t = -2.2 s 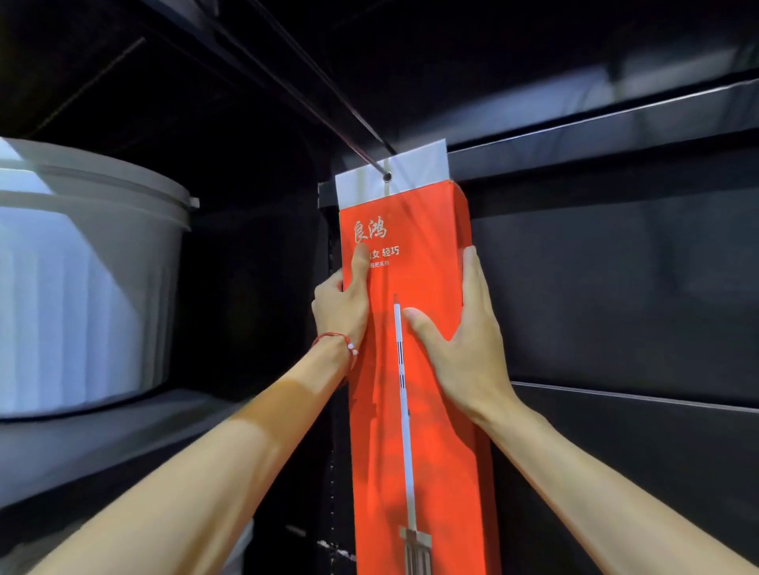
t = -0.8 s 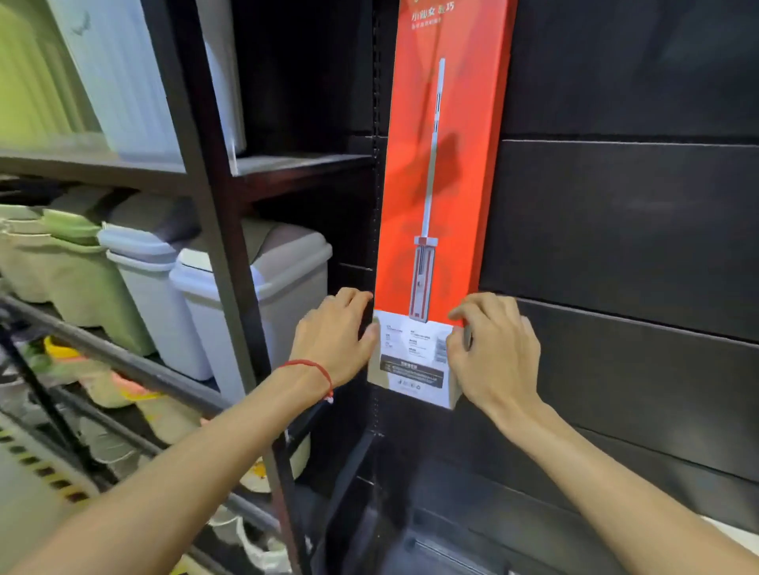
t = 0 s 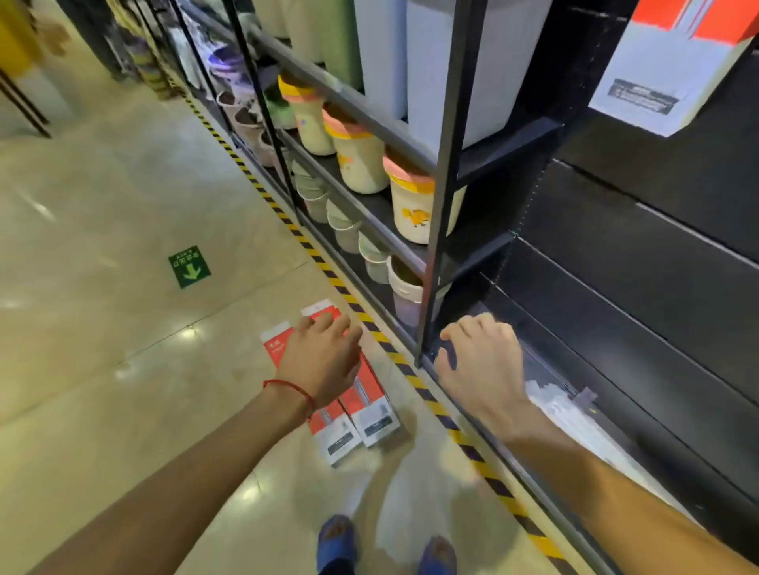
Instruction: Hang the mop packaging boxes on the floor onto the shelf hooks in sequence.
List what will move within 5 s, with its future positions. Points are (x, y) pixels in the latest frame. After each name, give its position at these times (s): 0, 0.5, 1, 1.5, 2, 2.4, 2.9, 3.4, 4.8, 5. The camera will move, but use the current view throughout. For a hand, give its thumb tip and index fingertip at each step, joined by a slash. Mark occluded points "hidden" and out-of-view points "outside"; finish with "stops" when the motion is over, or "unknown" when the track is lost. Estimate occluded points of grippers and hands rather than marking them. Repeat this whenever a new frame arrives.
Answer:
red mop packaging box: (359, 382) (359, 382) (359, 382) (359, 382) (359, 382) (355, 382) (354, 391) (325, 376) (333, 393) (339, 397)
left hand: (356, 355)/(348, 344) (203, 428)/(201, 414) (207, 376)/(204, 365) (241, 321)/(238, 319) (274, 341)/(274, 340) (317, 355)/(312, 357) (328, 358)/(325, 360) (288, 323)/(294, 337) (260, 284)/(289, 292) (256, 280)/(294, 291)
right hand: (443, 347)/(448, 345) (302, 410)/(318, 405) (284, 364)/(295, 359) (290, 320)/(295, 318) (309, 339)/(313, 341) (341, 351)/(351, 344) (344, 351)/(349, 353) (313, 327)/(318, 329) (269, 355)/(302, 352) (251, 365)/(293, 353)

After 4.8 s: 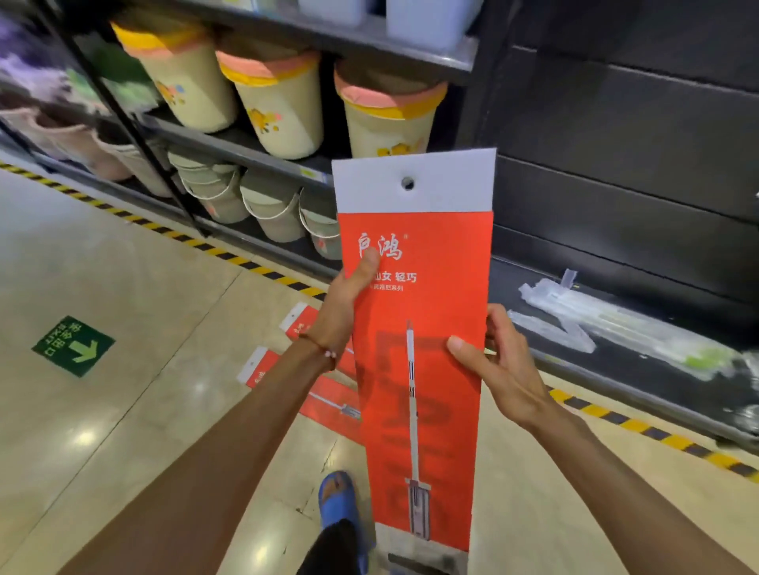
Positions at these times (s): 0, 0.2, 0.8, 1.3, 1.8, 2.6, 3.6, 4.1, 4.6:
red mop packaging box: (417, 373) (441, 372) (472, 309) (566, 157) outside outside outside outside outside
left hand: (377, 255)/(394, 259) (424, 233)/(429, 245) (599, 51)/(564, 108) outside unknown
right hand: (453, 340)/(461, 322) (496, 352)/(501, 317) outside unknown

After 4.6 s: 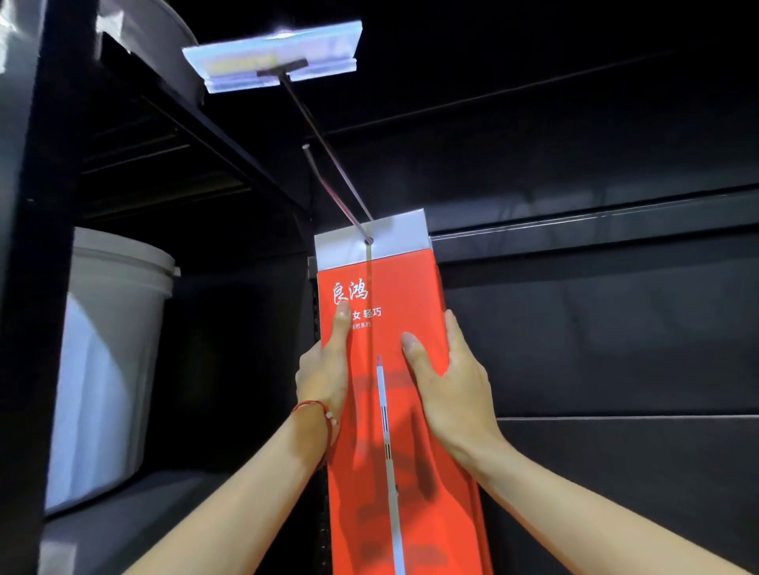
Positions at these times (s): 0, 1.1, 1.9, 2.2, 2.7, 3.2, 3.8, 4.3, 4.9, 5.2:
red mop packaging box: (391, 427) outside stops
left hand: (341, 299)/(362, 336) outside unknown
right hand: (410, 330)/(445, 303) outside unknown

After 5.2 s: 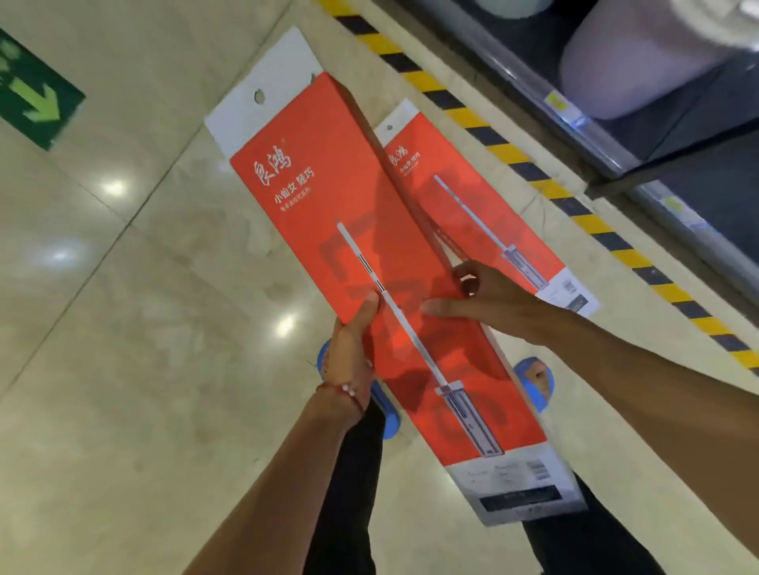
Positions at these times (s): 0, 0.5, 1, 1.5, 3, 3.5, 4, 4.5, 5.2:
red mop packaging box: (385, 296) (389, 314) (647, 492) hidden hidden hidden hidden hidden hidden
left hand: (385, 293)/(383, 296) (334, 318)/(370, 286) unknown
right hand: (425, 313)/(441, 290) outside/(492, 462) unknown

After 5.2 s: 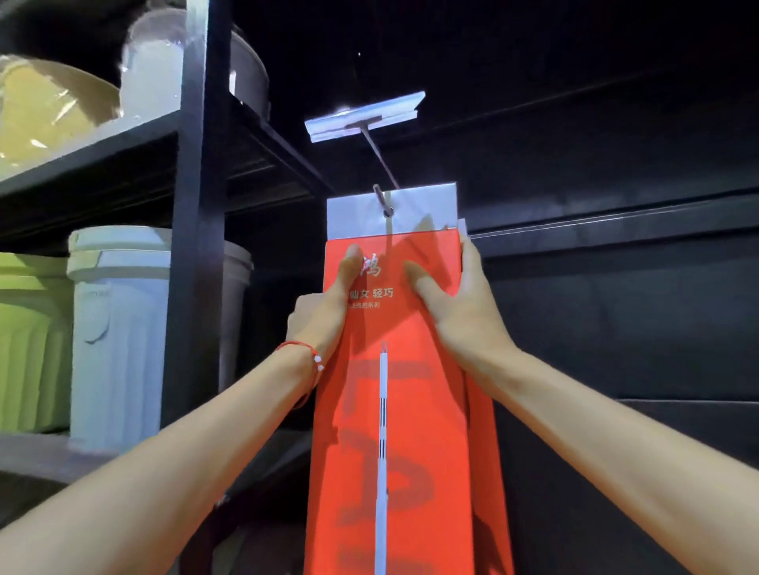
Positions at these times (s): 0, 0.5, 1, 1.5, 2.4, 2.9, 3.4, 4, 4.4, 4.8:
red mop packaging box: (389, 409) (410, 415) (416, 405) (392, 456) hidden hidden hidden hidden hidden hidden
left hand: (359, 242)/(371, 300) (374, 293)/(392, 312) (383, 294)/(400, 322) (384, 302)/(388, 328) outside unknown
right hand: (405, 262)/(431, 233) (418, 320)/(466, 276) (430, 318)/(475, 281) (420, 375)/(474, 328) outside unknown

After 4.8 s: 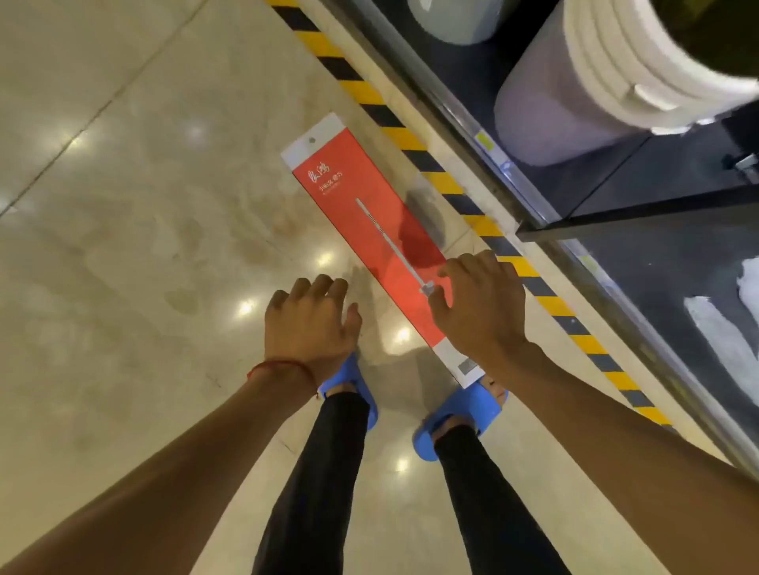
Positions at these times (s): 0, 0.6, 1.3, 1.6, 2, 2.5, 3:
red mop packaging box: (385, 243) (385, 243) (393, 287) (378, 283) (378, 298) (527, 446) hidden
left hand: (349, 310)/(336, 298) (410, 273)/(387, 275) (406, 300)/(385, 306) (329, 252)/(368, 254) (302, 206)/(362, 224) unknown
right hand: (442, 290)/(450, 287) (424, 259)/(429, 256) (435, 336)/(441, 311) (445, 432)/(456, 350) outside/(483, 451) unknown

